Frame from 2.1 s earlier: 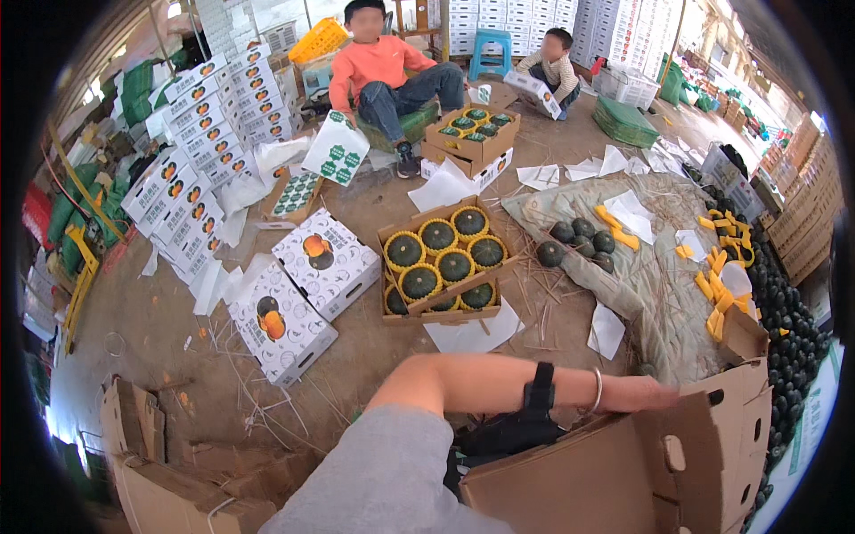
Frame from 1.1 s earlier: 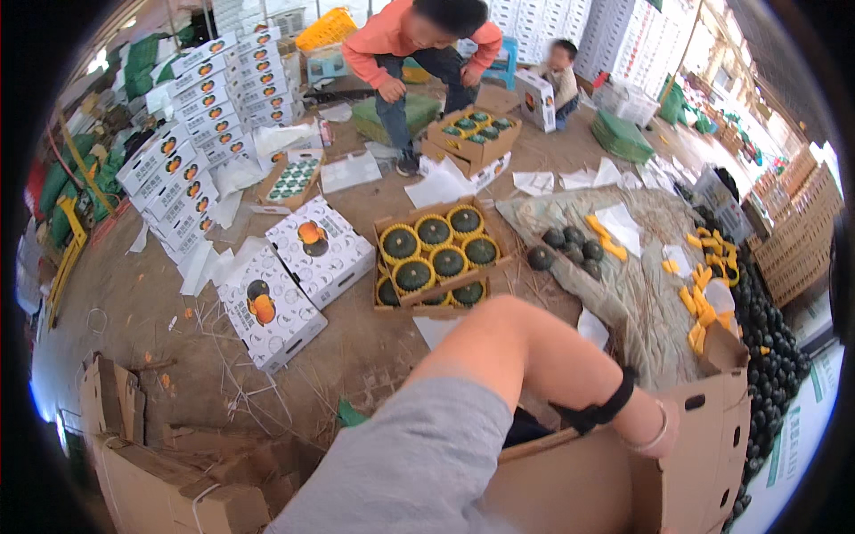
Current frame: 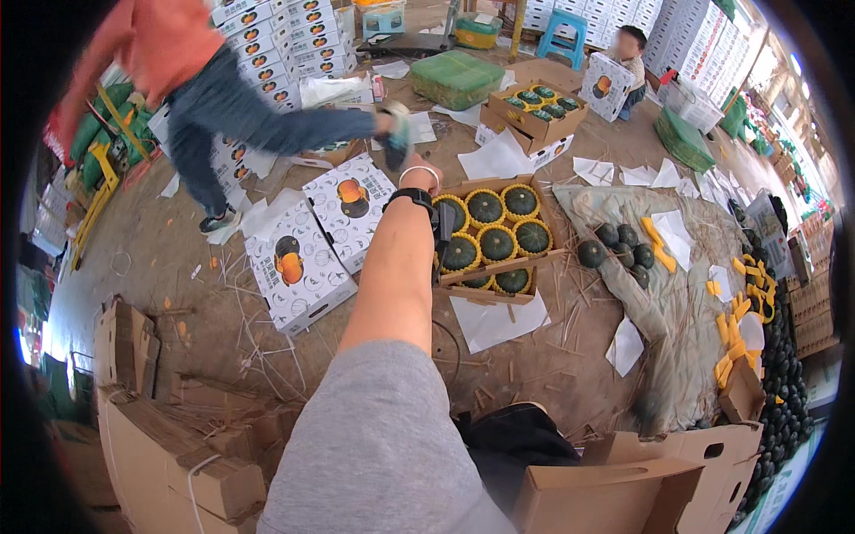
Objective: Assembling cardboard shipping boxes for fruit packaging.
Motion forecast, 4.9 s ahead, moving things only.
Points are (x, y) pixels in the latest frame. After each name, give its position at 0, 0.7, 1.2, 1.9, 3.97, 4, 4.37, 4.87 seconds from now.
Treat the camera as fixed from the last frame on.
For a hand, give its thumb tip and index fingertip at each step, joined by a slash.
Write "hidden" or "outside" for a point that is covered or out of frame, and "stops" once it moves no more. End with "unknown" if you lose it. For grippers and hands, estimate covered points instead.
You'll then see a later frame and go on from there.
brown cardboard tray box: (601, 505) (562, 527) (572, 517) (577, 517) (579, 517) (579, 518) (565, 520) (745, 519)
left hand: (437, 172)/(427, 165) (555, 374)/(567, 363) (551, 392)/(566, 386) (527, 430)/(538, 421) (502, 436)/(513, 427) (500, 436)/(511, 427) (514, 416)/(526, 407) (659, 392)/(661, 370)

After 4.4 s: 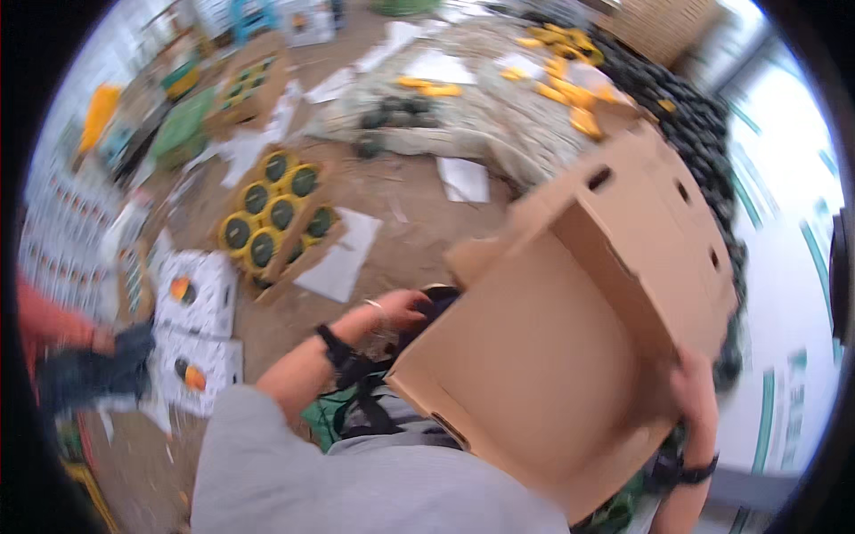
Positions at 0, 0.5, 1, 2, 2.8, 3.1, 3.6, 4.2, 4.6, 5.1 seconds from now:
brown cardboard tray box: (541, 360) (685, 127) stops
brown cardboard tray box: (648, 234) (648, 234) (640, 314) (602, 327) (735, 306) (568, 321) (524, 364) (724, 135) (654, 102) (654, 102)
brown cardboard tray box: hidden hidden hidden (682, 244) (682, 244) (682, 244) (682, 244) (682, 244) (664, 303) (673, 311)
left hand: (428, 315)/(435, 299) (499, 191)/(496, 174) (532, 248)/(584, 190) (502, 302)/(492, 300) (618, 192)/(612, 167) (576, 214)/(578, 204) (572, 249)/(567, 258) (705, 139)/(694, 98) (547, 255)/(570, 190) (560, 323)/(592, 277)
right hand: (679, 362)/(680, 350) (682, 417)/(700, 415) (634, 419)/(668, 402) (641, 484)/(641, 467) (660, 434)/(664, 419) (700, 389)/(713, 369) (668, 394)/(660, 373) (716, 414)/(738, 406) (627, 430)/(649, 421) (637, 425)/(676, 420)

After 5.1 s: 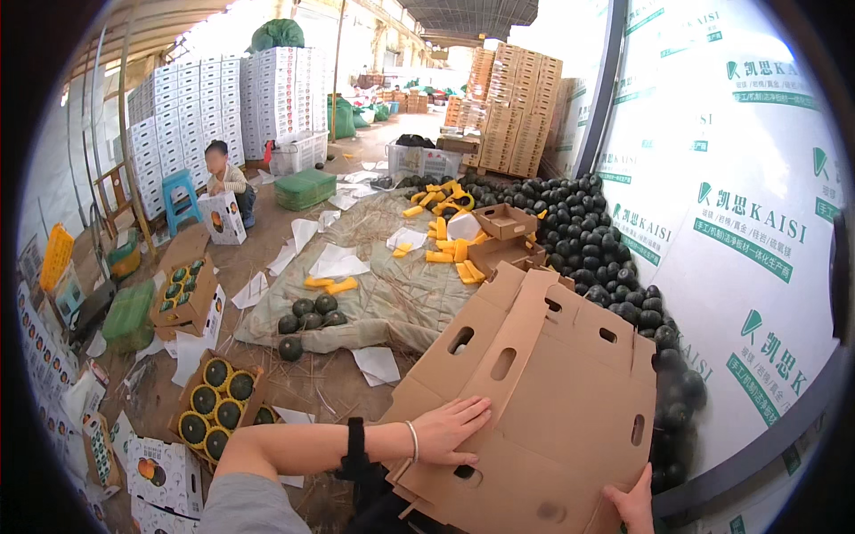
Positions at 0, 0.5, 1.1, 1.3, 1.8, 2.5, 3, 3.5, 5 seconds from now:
brown cardboard tray box: (554, 400) (534, 399) (499, 431) (517, 397) (521, 400) (521, 381) (596, 383) (466, 503) (572, 265)
brown cardboard tray box: hidden hidden (551, 313) (551, 313) (551, 313) (551, 313) (551, 313) (551, 313) (557, 392)
left hand: (474, 453)/(486, 407) (452, 372)/(469, 364) (385, 500)/(389, 487) (420, 454)/(420, 434) (427, 447)/(416, 426) (464, 456)/(479, 431) (408, 339)/(417, 312) (392, 379)/(410, 372) (401, 406)/(403, 349)
right hand: (609, 488)/(650, 458) (614, 463)/(618, 454) (606, 529)/(614, 507) (607, 497)/(616, 483) (620, 483)/(623, 472) (573, 469)/(565, 438) (566, 497)/(564, 480) (623, 454)/(601, 449) (596, 483)/(622, 471)

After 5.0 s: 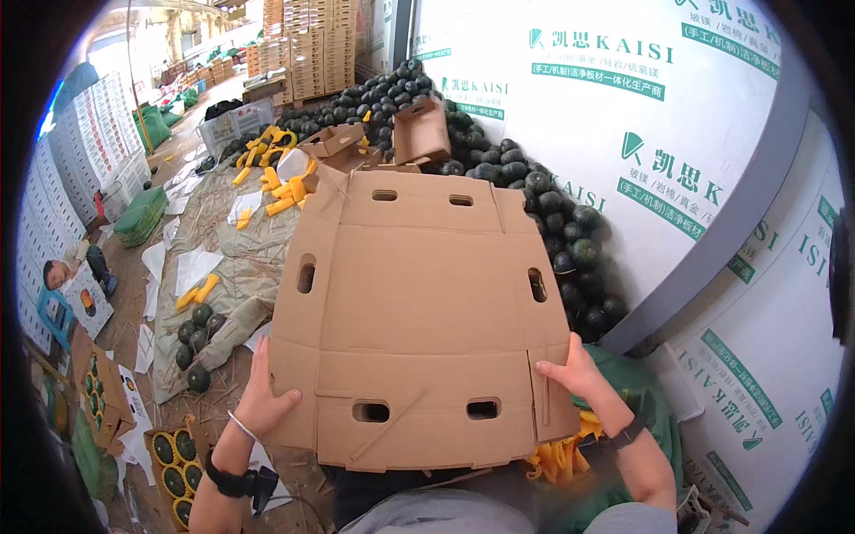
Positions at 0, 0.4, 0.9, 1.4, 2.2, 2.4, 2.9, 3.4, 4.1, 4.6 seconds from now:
brown cardboard tray box: (421, 307) (424, 336) (429, 385) (420, 364) (402, 435) (372, 456) (415, 429) (392, 105) (393, 140) (393, 140)
brown cardboard tray box: hidden hidden (437, 220) (437, 220) (437, 220) (437, 220) (437, 220) (418, 318) (424, 353) (381, 382)
left hand: (297, 389)/(265, 332) (337, 401)/(350, 361) (305, 508)/(304, 487) (350, 477)/(357, 456) (277, 366)/(296, 336) (173, 404)/(190, 393) (309, 379)/(305, 334) (323, 383)/(285, 342) (294, 322)/(284, 322) (352, 487)/(295, 429)
right hand: (537, 364)/(559, 338) (526, 378)/(511, 367) (560, 456)/(559, 416) (506, 454)/(489, 438) (512, 352)/(488, 332) (494, 333)/(464, 327) (471, 327)/(474, 316) (550, 358)/(562, 325) (620, 291)/(620, 298) (558, 430)/(554, 422)

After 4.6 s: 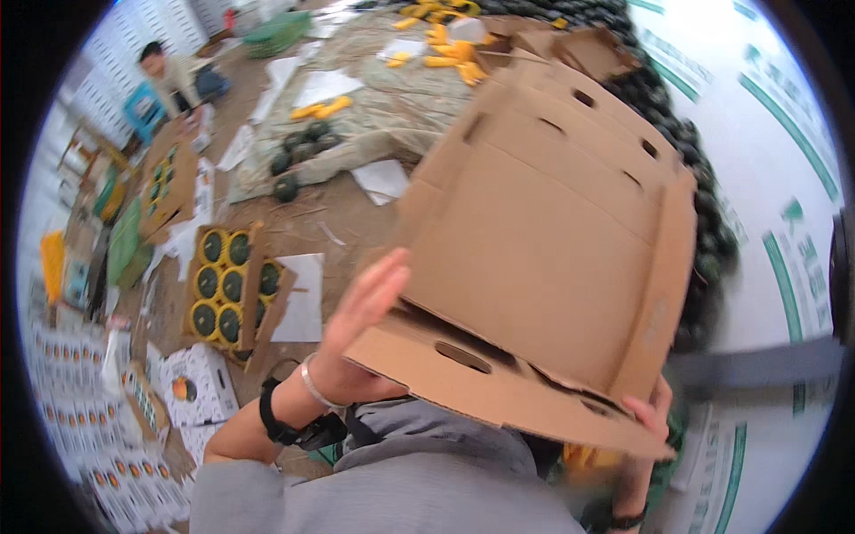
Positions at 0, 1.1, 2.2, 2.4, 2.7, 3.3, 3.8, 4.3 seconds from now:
brown cardboard tray box: (534, 260) (429, 242) (619, 154) (704, 43) (689, 81) stops
brown cardboard tray box: (601, 107) (601, 107) (601, 107) (601, 107) (558, 218) (559, 222) (540, 269) (539, 282)
left hand: (424, 357)/(410, 264) (359, 115)/(377, 117) (418, 74)/(412, 15) (397, 188)/(379, 146) (430, 232)/(419, 158) (441, 152)/(446, 146) (380, 294)/(384, 281) (445, 376)/(462, 358)
right hand: (621, 410)/(623, 400) (622, 328)/(647, 290) (708, 192)/(714, 177) (699, 244)/(729, 219) (641, 335)/(662, 325) (668, 315)/(674, 313) (650, 403)/(644, 397) (602, 416)/(592, 400)

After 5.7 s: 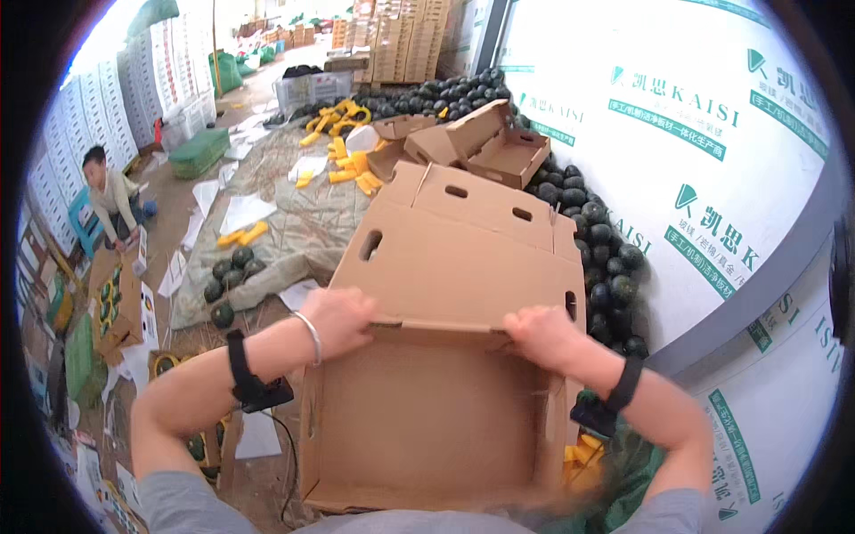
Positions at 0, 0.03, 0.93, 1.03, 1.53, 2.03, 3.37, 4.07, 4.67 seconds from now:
brown cardboard tray box: (434, 414) (441, 397) (494, 105) (494, 105) (494, 105) (494, 105) (494, 105) (494, 105) hidden
brown cardboard tray box: (468, 254) (468, 254) (469, 318) (462, 326) (448, 358) (456, 334) (413, 433) (472, 74) hidden
brown cardboard tray box: hidden hidden hidden hidden hidden hidden (462, 264) (462, 264) (476, 307)
left hand: (366, 330)/(366, 293) (372, 312)/(372, 274) (387, 365)/(385, 300) (394, 376)/(415, 319) (310, 405)/(311, 400) (393, 400)/(399, 380) (302, 308)/(329, 313) (316, 324)/(289, 282) (432, 356)/(434, 333)
right hand: (521, 325)/(523, 316) (527, 306)/(528, 300) (539, 378)/(554, 339) (518, 381)/(514, 347) (587, 446)/(580, 423) (533, 424)/(534, 372) (543, 357)/(527, 335) (576, 273)/(596, 242) (553, 351)/(548, 322)

